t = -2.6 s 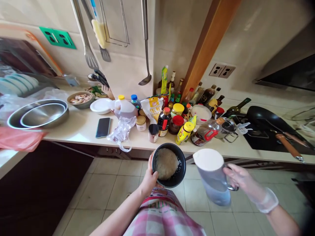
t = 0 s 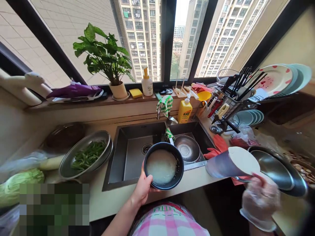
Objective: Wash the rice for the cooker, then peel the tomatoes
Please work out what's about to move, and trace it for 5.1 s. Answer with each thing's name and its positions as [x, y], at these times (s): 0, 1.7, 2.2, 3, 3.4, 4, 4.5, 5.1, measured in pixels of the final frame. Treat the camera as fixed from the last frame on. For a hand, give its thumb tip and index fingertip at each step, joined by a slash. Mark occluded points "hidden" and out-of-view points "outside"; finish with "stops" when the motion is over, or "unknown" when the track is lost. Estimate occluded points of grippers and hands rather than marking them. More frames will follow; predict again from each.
copper-colored rice cooker pot with black interior: [163, 167] [154, 160] [152, 158] [147, 155] [146, 155] [142, 154] [141, 154] [140, 151]
clear water pitcher with white lid: [231, 164] [222, 160] stops
left hand: [155, 178]/[146, 161] [147, 171]/[139, 161] [144, 171]/[136, 160] [139, 166]/[127, 154] [139, 167]/[127, 155] [136, 165]/[123, 153] [133, 166]/[124, 151] [137, 167]/[130, 149]
right hand: [242, 173]/[239, 167] [149, 158]/[145, 158] [144, 161]/[142, 158] [158, 167]/[153, 169] [154, 168]/[147, 171] [161, 151]/[156, 148] [159, 160]/[156, 154] [158, 162]/[156, 154]

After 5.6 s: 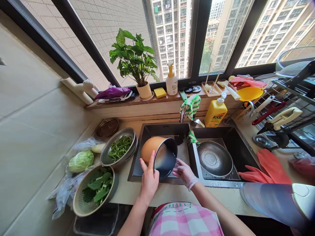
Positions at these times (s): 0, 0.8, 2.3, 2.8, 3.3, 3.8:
left hand: [155, 171]/[152, 153] [156, 171]/[156, 154] [159, 171]/[161, 155] [160, 171]/[162, 156] stops

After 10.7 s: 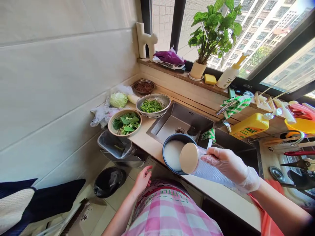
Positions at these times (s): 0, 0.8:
clear water pitcher with white lid: [211, 167] [209, 159]
right hand: [202, 156]/[208, 164] [201, 144]/[207, 153]

